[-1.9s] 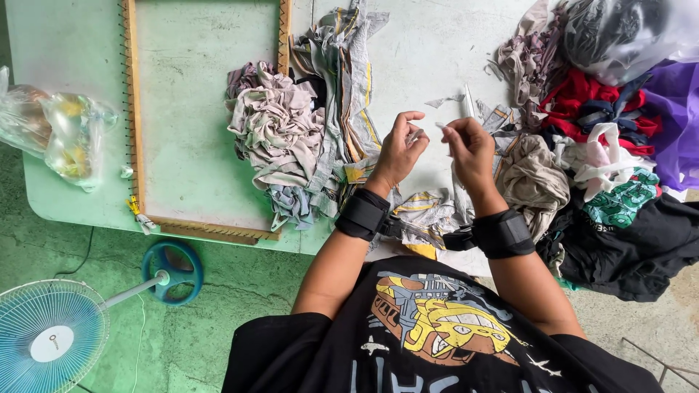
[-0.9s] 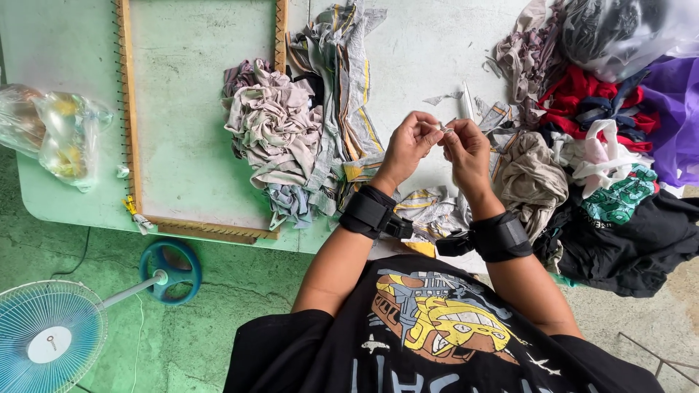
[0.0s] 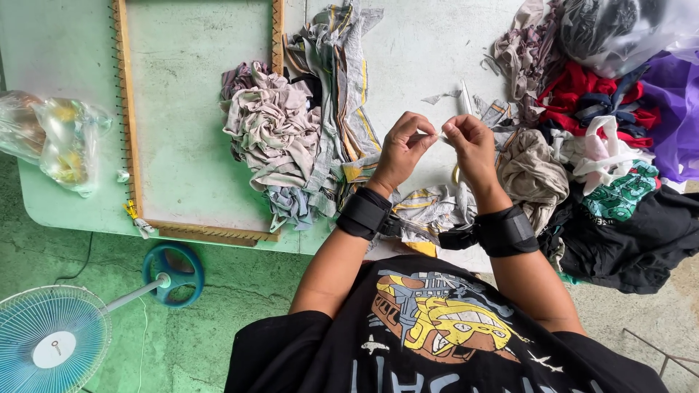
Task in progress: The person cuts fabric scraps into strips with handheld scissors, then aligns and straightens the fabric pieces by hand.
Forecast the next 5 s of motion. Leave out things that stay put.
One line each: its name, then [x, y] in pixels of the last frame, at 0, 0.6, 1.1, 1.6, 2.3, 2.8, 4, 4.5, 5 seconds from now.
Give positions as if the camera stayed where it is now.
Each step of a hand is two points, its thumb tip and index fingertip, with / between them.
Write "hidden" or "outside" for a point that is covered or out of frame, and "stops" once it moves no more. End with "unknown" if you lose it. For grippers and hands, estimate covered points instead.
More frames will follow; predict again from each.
grey fabric strip: [461, 188] [455, 191] [443, 147] [442, 149] [460, 189] [458, 189] [457, 193] stops
right hand: [446, 125]/[447, 128] [431, 147]/[435, 132] [431, 152]/[432, 146] [431, 159]/[431, 152] [440, 143]/[443, 141] [441, 145]/[440, 141] [444, 137]/[448, 136] [442, 142]/[442, 138] [443, 145]/[442, 139]

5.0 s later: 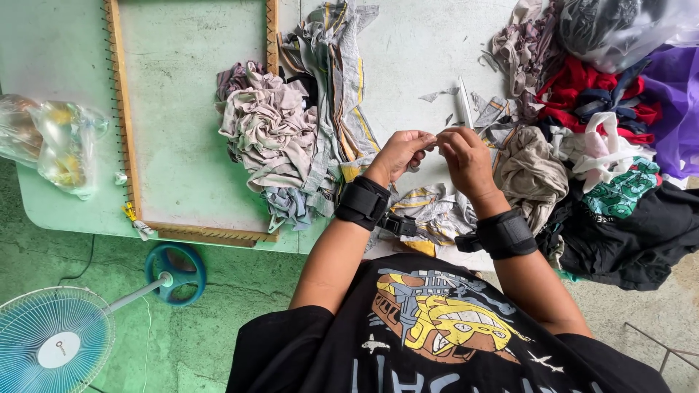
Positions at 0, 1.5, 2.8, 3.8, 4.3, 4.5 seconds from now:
grey fabric strip: [459, 196] [459, 198] [459, 196] [460, 184] [442, 173] [441, 171]
left hand: [433, 137]/[436, 142] [422, 157]/[417, 159] [430, 159]/[429, 171] [430, 161]/[430, 167] [403, 156]/[403, 159] [399, 150]/[401, 145]
right hand: [442, 144]/[441, 138] [434, 164]/[436, 168] [439, 163]/[447, 168] [446, 149]/[441, 149] [464, 177]/[462, 171] [468, 173]/[475, 166]

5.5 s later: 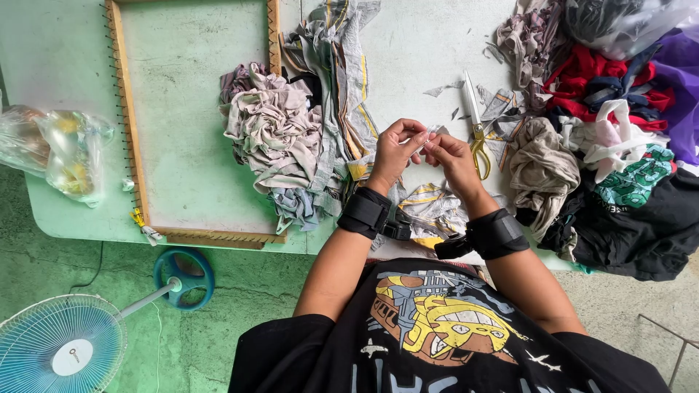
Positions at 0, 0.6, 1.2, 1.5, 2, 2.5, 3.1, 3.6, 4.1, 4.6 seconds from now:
gold-handled scissors: [477, 128] [477, 128] [477, 128] [477, 128] [477, 128] [484, 134] [464, 136] [438, 156] [443, 151] [440, 149]
grey fabric strip: [441, 133] [442, 138] [448, 135] [445, 132] [460, 163] [458, 164] [439, 166] [431, 170] stops
left hand: [425, 134]/[424, 131] [427, 136]/[410, 132] [435, 135]/[425, 125] [438, 134]/[416, 129] [434, 144]/[418, 134] [410, 153]/[404, 148] [399, 128]/[390, 119] [417, 126]/[398, 114] [421, 126]/[407, 114] [422, 129]/[413, 122]
right hand: [429, 144]/[427, 152] [427, 157]/[429, 157] [437, 144]/[440, 147] [437, 145]/[441, 149] [483, 138]/[486, 137] [473, 167]/[485, 152] [464, 172]/[486, 125] [440, 198]/[446, 150] [445, 189]/[447, 153] [444, 185]/[446, 153]

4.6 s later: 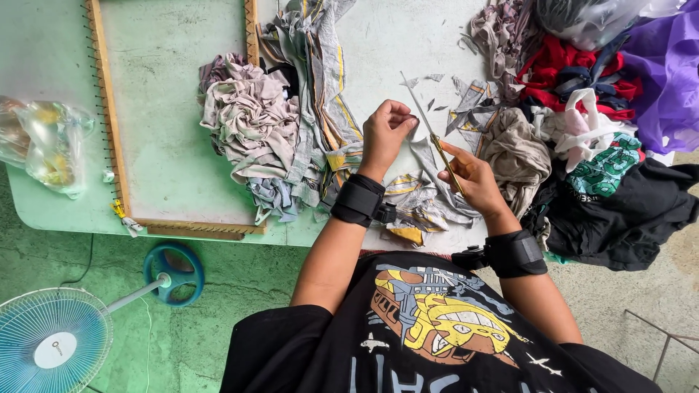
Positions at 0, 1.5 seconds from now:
gold-handled scissors: [433, 135] [444, 98]
grey fabric strip: [426, 162] [439, 167]
left hand: [416, 120]/[407, 112] [419, 140]/[422, 132]
right hand: [438, 175]/[440, 143] [430, 143]/[450, 108]

